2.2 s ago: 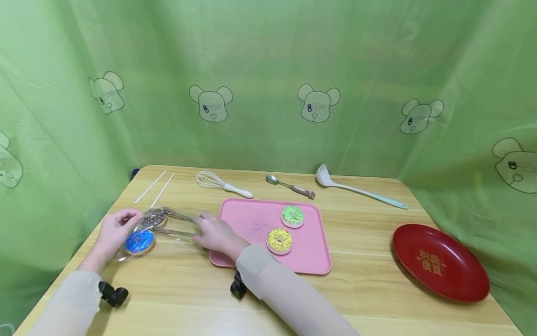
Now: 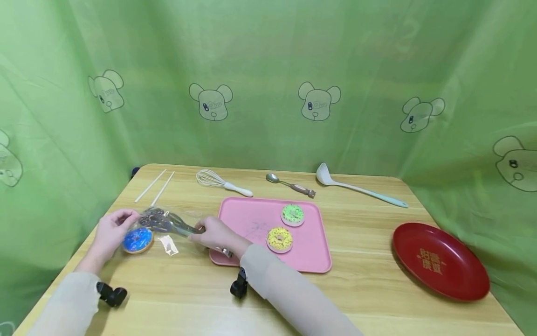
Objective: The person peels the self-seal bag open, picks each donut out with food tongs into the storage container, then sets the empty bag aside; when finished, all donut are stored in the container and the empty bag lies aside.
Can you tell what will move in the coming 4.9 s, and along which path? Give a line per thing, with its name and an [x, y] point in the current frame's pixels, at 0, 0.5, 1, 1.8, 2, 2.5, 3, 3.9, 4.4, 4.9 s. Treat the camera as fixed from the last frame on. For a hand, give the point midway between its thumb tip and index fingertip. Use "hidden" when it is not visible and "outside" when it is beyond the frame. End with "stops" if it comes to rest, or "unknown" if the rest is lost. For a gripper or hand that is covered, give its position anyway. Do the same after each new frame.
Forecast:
metal food tongs: [188, 231] [187, 233] [186, 233] [212, 234] [225, 238] [264, 237] [279, 236] [291, 236] [264, 244] [243, 240]
chocolate sprinkled donut: [151, 218] [152, 218] [152, 217] [172, 215] [183, 218] [222, 212] [244, 212] stops
right hand: [206, 234] [202, 236] [201, 235] [229, 236] [240, 239] [277, 236] [289, 235] [303, 236] [276, 243] [252, 239]

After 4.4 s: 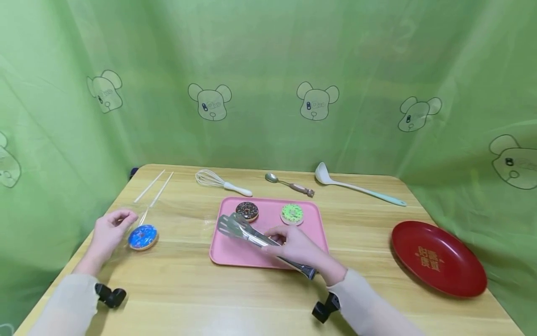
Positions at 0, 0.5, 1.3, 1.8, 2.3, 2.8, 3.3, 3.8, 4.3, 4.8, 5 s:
metal food tongs: [264, 243] [243, 239] [211, 241] [201, 236] [192, 237] [188, 233] [189, 233] [185, 236] stops
right hand: [276, 242] [252, 239] [223, 240] [215, 235] [206, 236] [206, 233] [206, 231] [202, 234] [199, 238] stops

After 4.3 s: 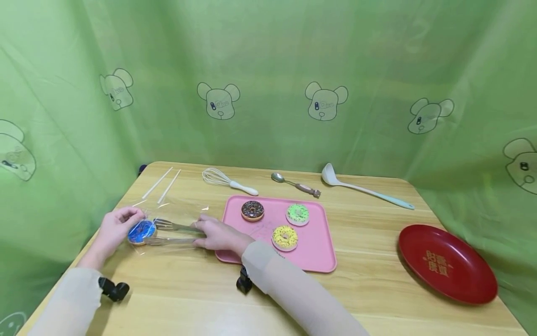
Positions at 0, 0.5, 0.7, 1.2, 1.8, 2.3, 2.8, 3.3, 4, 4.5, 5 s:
metal food tongs: [188, 235] [188, 236] [189, 236] [185, 236] [190, 237] [199, 237] [207, 235] [221, 236] [249, 238] [277, 244] [288, 249]
blue frosted donut: [142, 231] [142, 233] [142, 233] [140, 233] [143, 236] [152, 235] [159, 233] [172, 231] [200, 231] [227, 231] [238, 235]
right hand: [205, 236] [207, 236] [208, 236] [204, 235] [208, 236] [216, 235] [223, 237] [236, 236] [262, 238] [290, 245] [301, 249]

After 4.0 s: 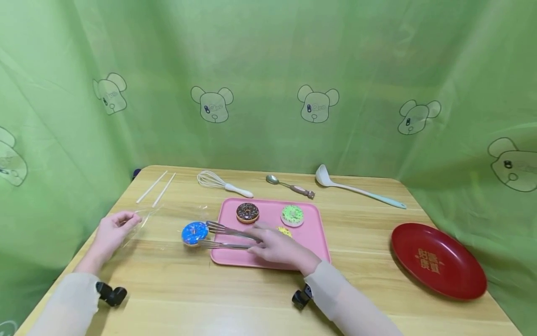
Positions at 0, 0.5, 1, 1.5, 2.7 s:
metal food tongs: [244, 240] [272, 245] [283, 249] [281, 252] [362, 236]
blue frosted donut: [195, 233] [221, 233] [233, 237] [228, 243] [228, 243]
left hand: [157, 217] [157, 217] [157, 216] [157, 217] [169, 229]
right hand: [257, 240] [284, 245] [295, 249] [295, 253] [377, 238]

